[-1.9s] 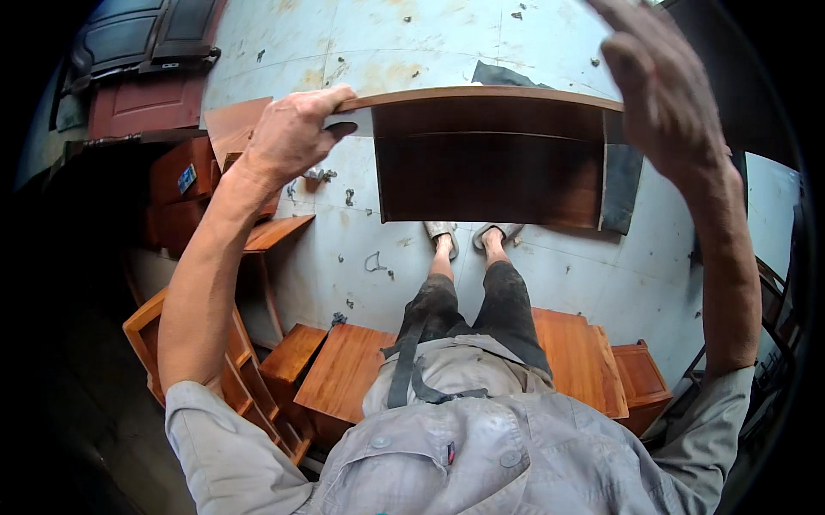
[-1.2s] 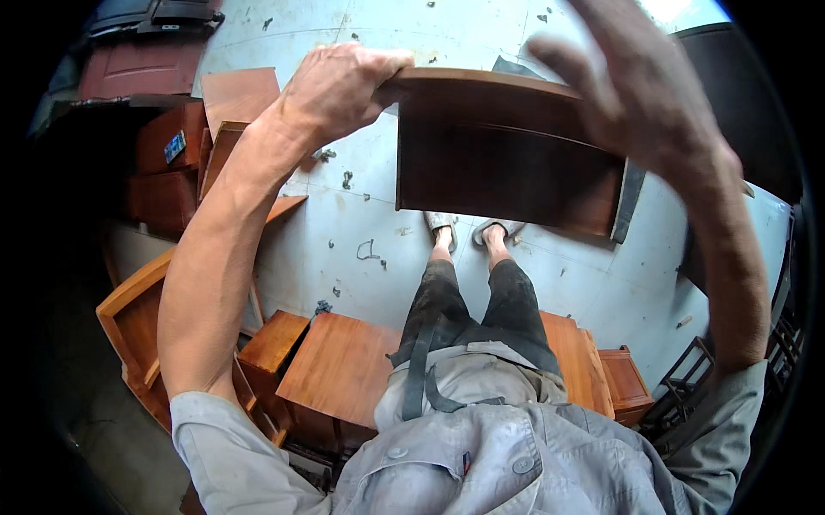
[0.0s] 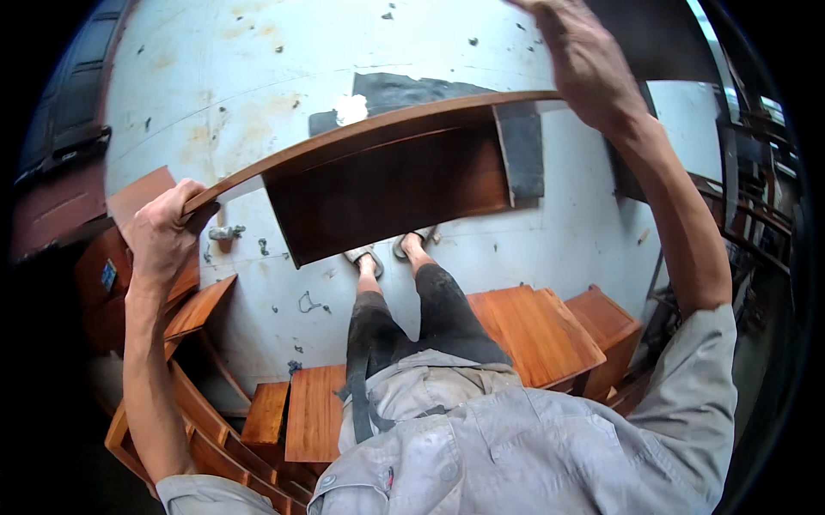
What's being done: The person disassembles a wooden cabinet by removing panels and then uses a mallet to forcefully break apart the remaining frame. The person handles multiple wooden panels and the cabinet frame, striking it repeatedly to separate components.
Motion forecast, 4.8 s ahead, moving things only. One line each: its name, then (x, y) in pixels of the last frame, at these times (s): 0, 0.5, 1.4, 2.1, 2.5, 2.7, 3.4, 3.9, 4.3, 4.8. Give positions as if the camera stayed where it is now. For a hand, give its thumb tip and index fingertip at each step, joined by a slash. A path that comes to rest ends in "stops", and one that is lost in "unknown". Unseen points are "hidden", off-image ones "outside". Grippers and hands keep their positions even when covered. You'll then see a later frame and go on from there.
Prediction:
large reddish wooden panel: (387, 129) (358, 130) (256, 165) (327, 144) (332, 146) (340, 147) (382, 199) (402, 169) (386, 218) (353, 211)
left hand: (213, 205)/(202, 196) (187, 212)/(183, 200) (257, 216)/(262, 204) (281, 169)/(286, 168) (294, 185)/(297, 186) (269, 154)/(269, 160) (181, 133)/(180, 139) (285, 25)/(288, 29) (461, 96)/(468, 100) (484, 122)/(488, 132)
right hand: (548, 5)/outside (427, 92)/(425, 64) (323, 188)/(286, 165) (298, 179)/(294, 165) (296, 173)/(295, 161) (306, 175)/(303, 160) (249, 233)/(260, 216) (376, 136)/(478, 163) (370, 183)/(387, 211) (315, 185)/(319, 213)

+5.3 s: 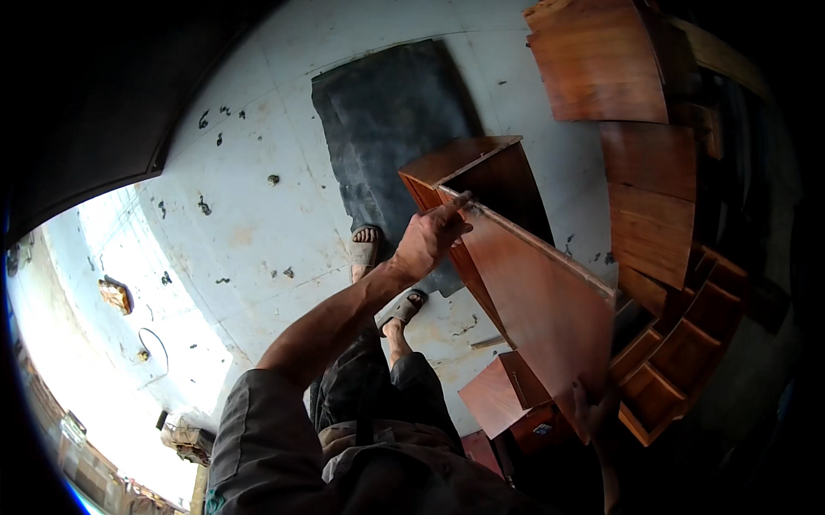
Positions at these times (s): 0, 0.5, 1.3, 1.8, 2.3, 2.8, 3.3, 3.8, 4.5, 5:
large reddish wooden panel: (539, 296) (533, 298) (539, 304) (534, 290) (547, 357) (540, 350) (533, 350) (490, 300) (514, 358) (530, 351)
rubber mallet with wooden handle: (490, 342) (490, 342) (490, 342) (490, 342) (490, 342) (490, 342) (490, 342) (490, 342) (496, 343) (565, 401)
left hand: (464, 224)/(466, 201) (330, 158)/(314, 150) (522, 240)/(523, 203) (511, 198)/(518, 199) (490, 302)/(504, 270) (564, 371)/(597, 360) (559, 378)/(566, 363) (584, 376)/(603, 364) (582, 421)/(609, 404) (543, 384)/(561, 373)
right hand: (576, 380)/(584, 376) (577, 376)/(604, 343) (601, 337)/(640, 280) (643, 377)/(677, 325) (424, 432)/(424, 428) (384, 435)/(372, 432) (395, 406)/(390, 409) (468, 338)/(469, 341) (482, 346)/(477, 349) (538, 425)/(549, 414)

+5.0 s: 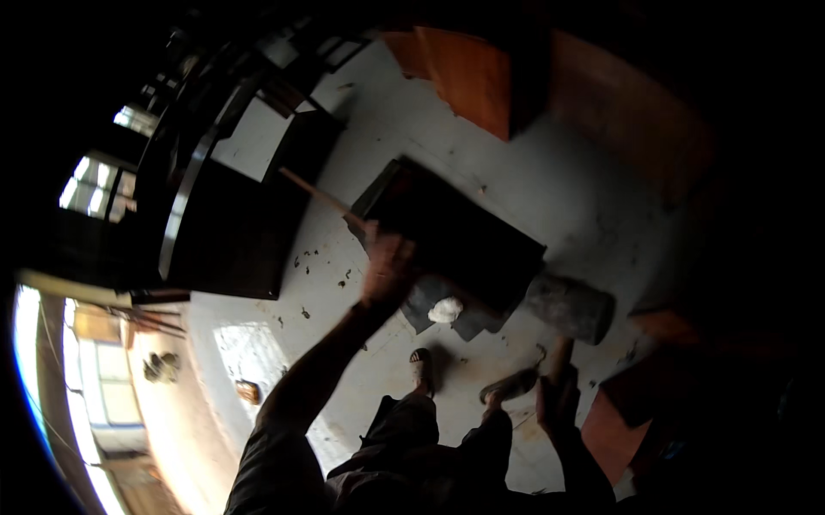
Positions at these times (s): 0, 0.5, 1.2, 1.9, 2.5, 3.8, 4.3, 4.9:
large reddish wooden panel: (412, 257) (365, 209) (412, 217) (399, 219) (406, 219) (391, 217) (443, 256) (434, 252)
rubber mallet with wooden handle: (565, 335) (308, 164) (328, 157) (329, 165) (332, 134) (325, 169) (488, 331) (540, 361)
left hand: (419, 272)/(416, 248) (417, 240)/(424, 229) (452, 227)/(460, 231) (434, 227)/(447, 233) (439, 224)/(446, 232) (451, 263)/(455, 243) (401, 221)/(404, 207) (378, 213)/(377, 203)
right hand: (540, 382)/(555, 364) (308, 223)/(303, 178) (310, 200)/(311, 163) (308, 210)/(316, 172) (299, 216)/(304, 173) (301, 232)/(310, 192) (413, 357)/(462, 330) (484, 399)/(538, 386)

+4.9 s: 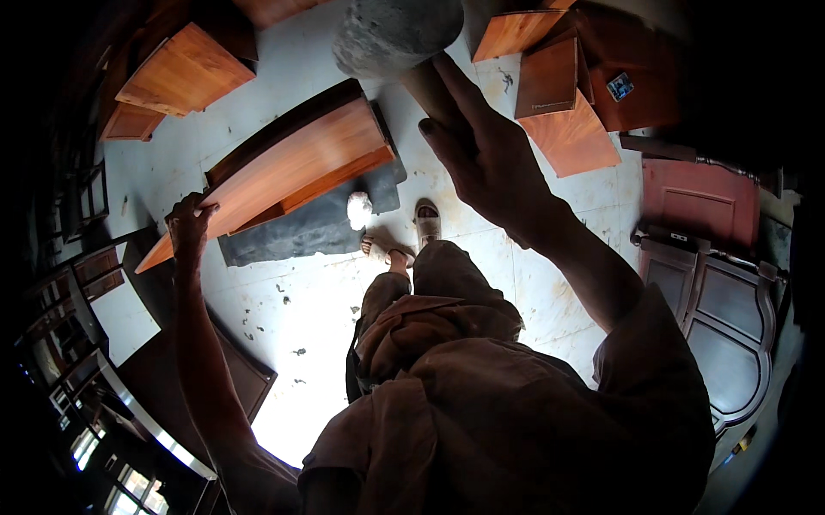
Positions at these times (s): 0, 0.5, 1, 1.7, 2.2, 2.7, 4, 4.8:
large reddish wooden panel: (284, 174) (271, 174) (226, 210) (208, 219) (204, 221) (207, 218) (216, 220) (215, 217)
rubber mallet with wooden handle: (423, 71) (343, 107) (152, 243) (96, 240) (135, 250) (155, 259) (150, 254) (143, 247)
left hand: (214, 203)/(205, 197) (229, 194)/(218, 182) (177, 243)/(148, 242) (190, 231)/(188, 240) (190, 235)/(183, 245) (189, 239)/(186, 244) (194, 237)/(192, 239) (192, 235)/(193, 229)
right hand: (428, 134)/(438, 59) (360, 161)/(344, 103) (183, 270)/(154, 232) (139, 286)/(116, 236) (168, 291)/(147, 254) (179, 291)/(158, 261) (174, 292)/(153, 259) (181, 289)/(153, 258)

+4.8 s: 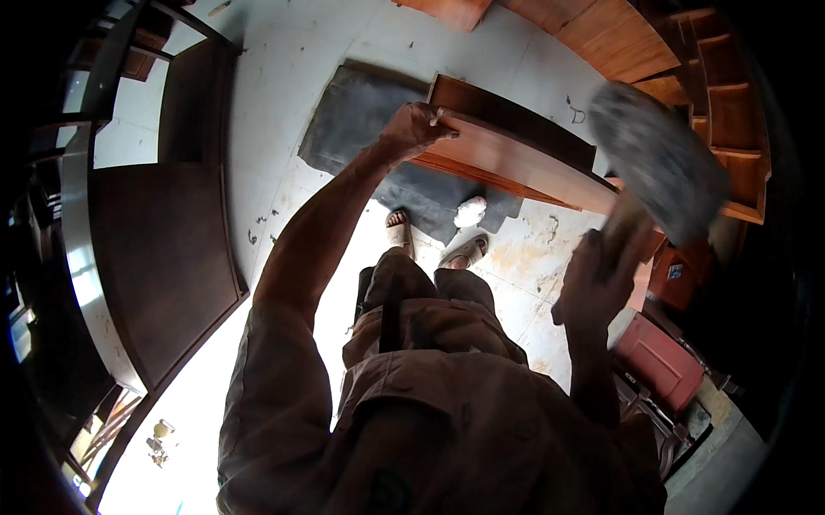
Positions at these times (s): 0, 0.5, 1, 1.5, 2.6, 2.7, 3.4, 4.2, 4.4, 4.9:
large reddish wooden panel: (522, 165) (538, 177) (557, 186) (560, 182) (560, 179) (562, 182) (571, 195) (548, 184) (553, 183) (529, 174)
rubber mallet with wooden handle: (638, 200) (564, 191) (551, 267) (527, 304) (657, 274) (660, 267) (686, 267) (674, 248) (668, 238) (567, 180)
left hand: (453, 136)/(453, 130) (458, 132)/(456, 129) (451, 128)/(460, 91) (543, 174)/(534, 154) (538, 164)/(527, 149) (536, 165)/(525, 148) (555, 173)/(550, 153) (541, 169)/(534, 147) (546, 168)/(544, 146) (443, 130)/(423, 101)
right hand: (573, 240)/(612, 202) (543, 242)/(563, 207) (531, 301)/(547, 284) (516, 323)/(513, 322) (637, 305)/(662, 289) (640, 302)/(664, 285) (664, 296)/(690, 281) (658, 286)/(682, 265) (650, 280)/(672, 255) (560, 236)/(585, 198)

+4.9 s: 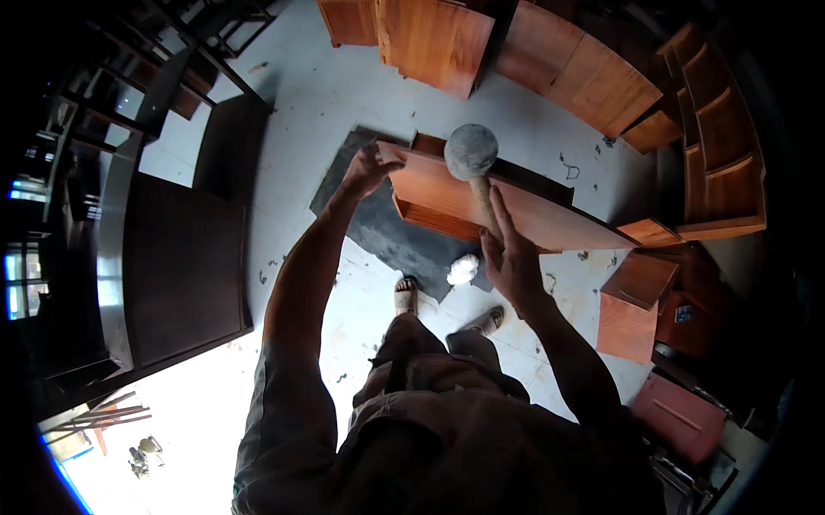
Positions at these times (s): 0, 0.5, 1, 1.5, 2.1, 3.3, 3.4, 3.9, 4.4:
large reddish wooden panel: (483, 203) (487, 202) (478, 203) (473, 204) (477, 201) (506, 214) (492, 209) (483, 204) (469, 195)
rubber mallet with wooden handle: (480, 180) (468, 181) (446, 177) (445, 184) (573, 180) (618, 248) (601, 243) (526, 234) (545, 246)
left hand: (400, 167)/(387, 146) (416, 171)/(416, 165) (408, 166)/(409, 161) (406, 168)/(401, 164) (402, 165)/(402, 162) (435, 178)/(426, 167) (425, 175)/(415, 164) (394, 164)/(398, 154) (413, 163)/(417, 151)
right hand: (486, 237)/(499, 192) (472, 240)/(489, 198) (455, 236)/(471, 188) (453, 247)/(471, 200) (531, 244)/(580, 204) (586, 294)/(618, 272) (568, 289)/(597, 269) (497, 301)/(532, 270) (513, 309)/(553, 273)

